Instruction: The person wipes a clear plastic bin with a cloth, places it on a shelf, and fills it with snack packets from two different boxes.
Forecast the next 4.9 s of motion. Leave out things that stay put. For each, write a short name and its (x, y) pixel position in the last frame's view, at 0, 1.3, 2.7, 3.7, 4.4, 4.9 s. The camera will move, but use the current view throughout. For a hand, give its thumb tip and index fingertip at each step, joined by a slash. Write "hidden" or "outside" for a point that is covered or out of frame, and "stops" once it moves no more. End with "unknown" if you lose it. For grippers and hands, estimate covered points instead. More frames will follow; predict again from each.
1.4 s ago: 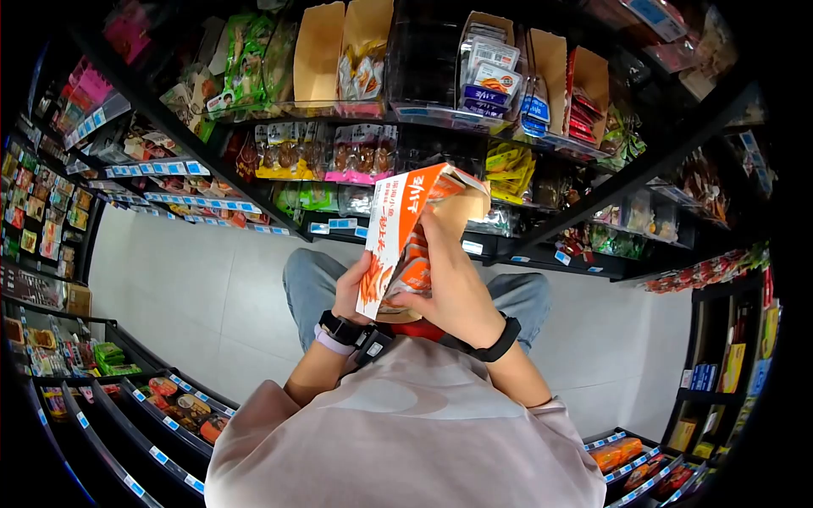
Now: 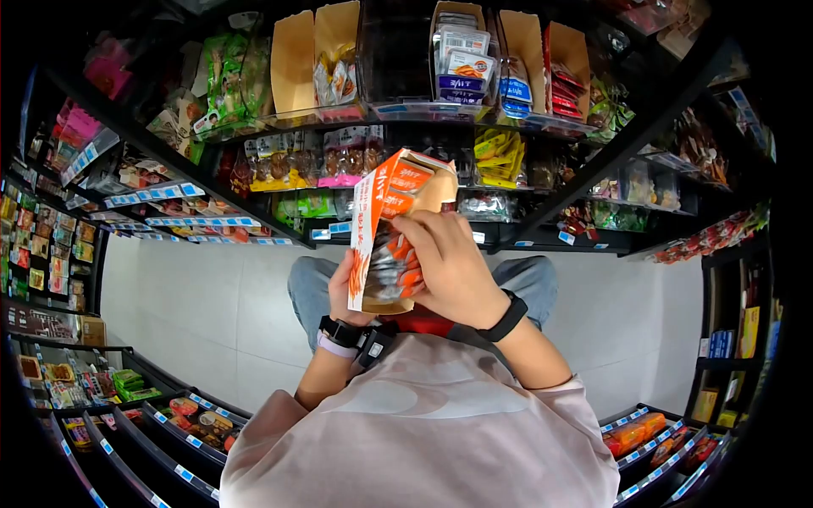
carton of orange snack packets: (400, 229) (403, 245) (402, 241) (399, 235) (381, 219) (398, 203)
left hand: (348, 246)/(378, 231) (349, 259)/(385, 246) (349, 254)/(383, 242) (352, 251)/(384, 239) (344, 241)/(378, 223) (374, 245)/(388, 226)
right hand: (414, 283)/(401, 220) (385, 299)/(405, 211) (386, 287)/(402, 217) (378, 272)/(398, 187) (416, 256)/(439, 205) (413, 251)/(425, 209)

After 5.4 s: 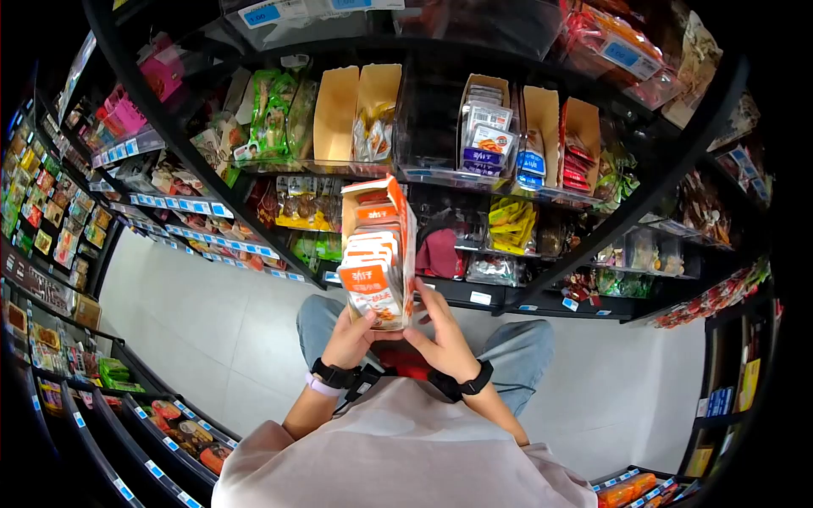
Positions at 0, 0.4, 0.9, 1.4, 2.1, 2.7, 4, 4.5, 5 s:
carton of orange snack packets: (377, 251) (419, 255) (460, 266) (527, 266) (418, 245) (302, 141) (323, 128) stops
left hand: (373, 309)/(381, 287) (410, 318)/(410, 293) (445, 337)/(430, 284) (441, 332)/(452, 310) (408, 311)/(408, 286) (275, 179)/(293, 171) (284, 141)/(305, 154) (285, 120)/(267, 124) (453, 127)/(446, 128)
right hand: (406, 328)/(422, 277) (426, 329)/(448, 292) (468, 333)/(464, 315) (533, 335)/(524, 318) (430, 326)/(446, 284) (451, 342)/(459, 313) (439, 351)/(445, 327) (462, 347)/(465, 328) (476, 327)/(472, 326)

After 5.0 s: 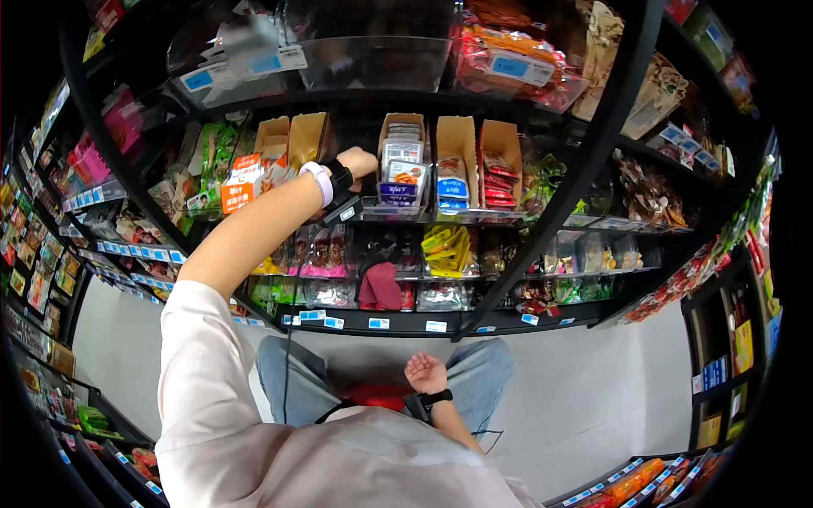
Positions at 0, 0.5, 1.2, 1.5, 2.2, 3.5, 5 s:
carton of purple snack packets: (403, 160) (399, 160) (381, 152) (367, 158) (397, 255) (354, 279) (357, 288)
bunch of purple and white snack packets: hidden hidden hidden hidden hidden (385, 328) (356, 339)
left hand: (374, 165)/(369, 167) (378, 195)/(366, 193) (368, 157)/(373, 155) (356, 158)/(359, 150) (362, 287)/(354, 288) (333, 349)/(339, 303) (336, 349)/(346, 308)
right hand: (426, 352)/(421, 351) (423, 351)/(418, 352) (414, 344)/(410, 345) (415, 296)/(414, 284) (401, 328)/(428, 271) (387, 340)/(404, 272) (373, 348)/(374, 330)

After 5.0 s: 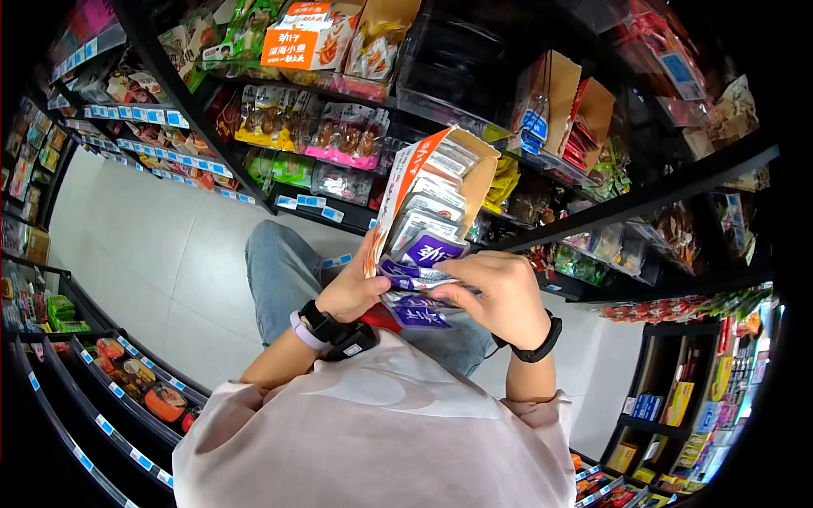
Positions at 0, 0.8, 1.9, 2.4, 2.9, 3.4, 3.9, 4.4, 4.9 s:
bunch of purple and white snack packets: (423, 274) (492, 232) (438, 268) (419, 277) (401, 291) hidden hidden hidden hidden
purple and white snack packet: hidden hidden hidden hidden hidden hidden (405, 253) (405, 256) (420, 268)
left hand: (388, 278)/(393, 219) (375, 267)/(392, 223) (372, 262)/(394, 222) (376, 267)/(396, 226) (365, 268)/(396, 227) (360, 249)/(397, 236) (369, 254)/(396, 238) (375, 265)/(394, 239) (383, 273)/(397, 234)
right hand: (442, 290)/(449, 268) (494, 248)/(529, 196) (451, 278)/(462, 257) (439, 280)/(436, 272) (432, 301)/(436, 282) (416, 305)/(422, 287) (410, 312)/(414, 297) (443, 280)/(441, 264) (430, 270)/(431, 252)

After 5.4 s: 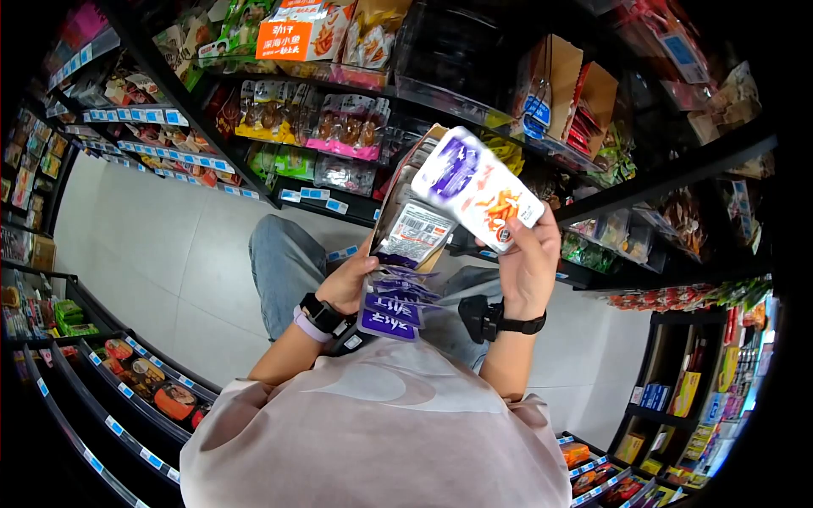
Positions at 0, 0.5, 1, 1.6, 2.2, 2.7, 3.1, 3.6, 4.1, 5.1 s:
carton of purple snack packets: (414, 218) (429, 205) (426, 203) (430, 205) (428, 203) (426, 206) (427, 208) (431, 204) (432, 206) (428, 212)
purple and white snack packet: (478, 189) (499, 217) (442, 246) (412, 270) (399, 278) hidden hidden hidden hidden hidden
purple and white snack packet: (417, 231) (419, 231) (412, 225) (417, 235) (414, 237) (411, 240) (413, 246) (436, 243) (462, 223) (492, 243)
purple and white snack packet: hidden hidden hidden hidden hidden hidden hidden hidden (455, 191) (496, 223)
left hand: (377, 258)/(394, 224) (381, 257)/(396, 227) (380, 259)/(396, 223) (379, 259)/(397, 225) (372, 247)/(401, 244) stops
right hand: (509, 215)/(519, 196) (497, 225)/(508, 200) (441, 254)/(446, 230) (429, 263)/(417, 261) (420, 285)/(406, 266) (411, 292)/(401, 268) (427, 242)/(433, 222) (457, 237)/(461, 228) (508, 216)/(499, 208) (473, 266)/(481, 224)

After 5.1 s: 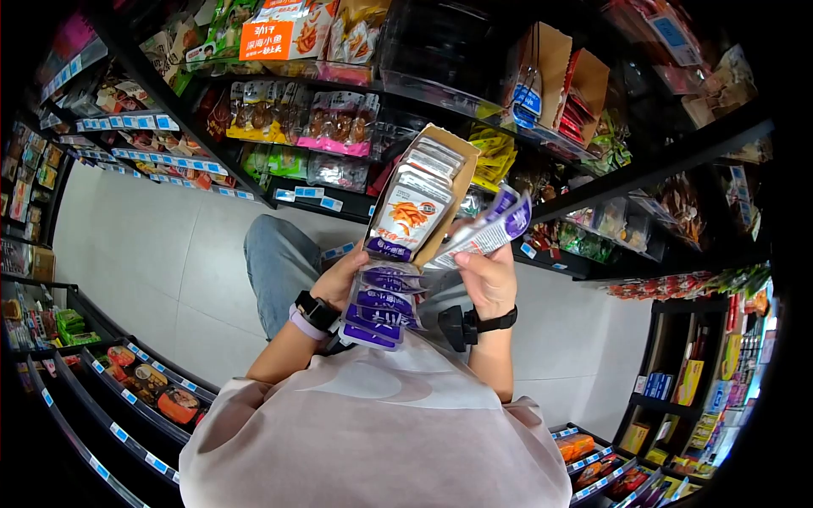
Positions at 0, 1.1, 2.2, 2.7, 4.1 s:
carton of purple snack packets: (418, 206) (414, 205) (416, 208) (417, 207) (424, 249)
purple and white snack packet: (483, 235) (494, 230) (472, 258) (509, 237) (424, 314)
purple and white snack packet: (486, 215) (464, 220) (394, 270) (384, 265) hidden
left hand: (366, 249)/(389, 234) (363, 250)/(387, 235) (354, 242)/(390, 243) (352, 241)/(390, 251) (366, 292)/(397, 255)
right hand: (464, 259)/(471, 216) (503, 226)/(506, 204) (458, 273)/(447, 247) (563, 240)/(541, 186) (440, 322)/(442, 316)

